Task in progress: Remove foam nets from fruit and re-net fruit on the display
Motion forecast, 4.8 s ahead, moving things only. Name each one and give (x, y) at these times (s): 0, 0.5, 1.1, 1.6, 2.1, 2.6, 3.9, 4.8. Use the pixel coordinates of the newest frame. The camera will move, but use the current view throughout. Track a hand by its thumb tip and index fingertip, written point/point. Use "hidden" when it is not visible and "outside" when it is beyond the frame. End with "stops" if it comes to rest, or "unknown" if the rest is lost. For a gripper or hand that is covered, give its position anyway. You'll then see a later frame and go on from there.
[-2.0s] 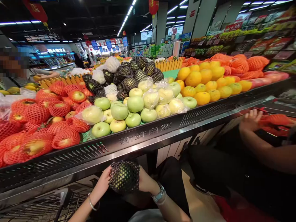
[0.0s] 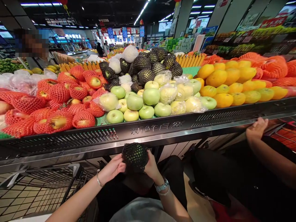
green apple in black foam net: (135, 157) (135, 153) (132, 157) (131, 161) (138, 163) (135, 165) (118, 84) (118, 84)
left hand: (128, 158)/(124, 160) (111, 153)/(117, 136) (128, 159)/(127, 144) (121, 156)/(126, 149) (126, 164)/(130, 154) unknown
right hand: (134, 165)/(139, 150) (137, 160)/(141, 150) (137, 162)/(132, 152) (140, 157)/(134, 155) (144, 158)/(138, 159) (146, 163)/(138, 152) (153, 151)/(147, 148) (130, 167)/(126, 167)

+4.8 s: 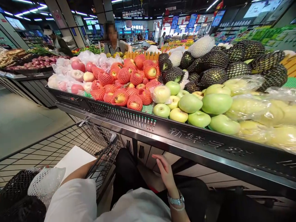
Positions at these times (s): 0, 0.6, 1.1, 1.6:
right hand: (157, 158)/(152, 156) (157, 158)/(153, 156) (156, 156)/(151, 156) (147, 159)/(143, 158)

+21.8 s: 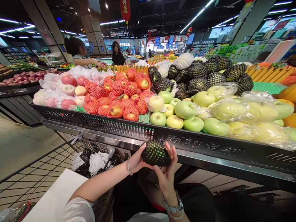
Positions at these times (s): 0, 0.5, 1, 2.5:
green apple: (156, 154) (156, 156) (163, 148) (173, 88)
black foam net: (156, 154) (156, 156) (163, 148) (173, 88)
left hand: (147, 144)/(157, 150) (157, 167)/(154, 145) (146, 168)/(142, 135) unknown
right hand: (155, 163)/(172, 146) (166, 160)/(161, 148) (170, 154)/(169, 132) (186, 104)/(183, 87)

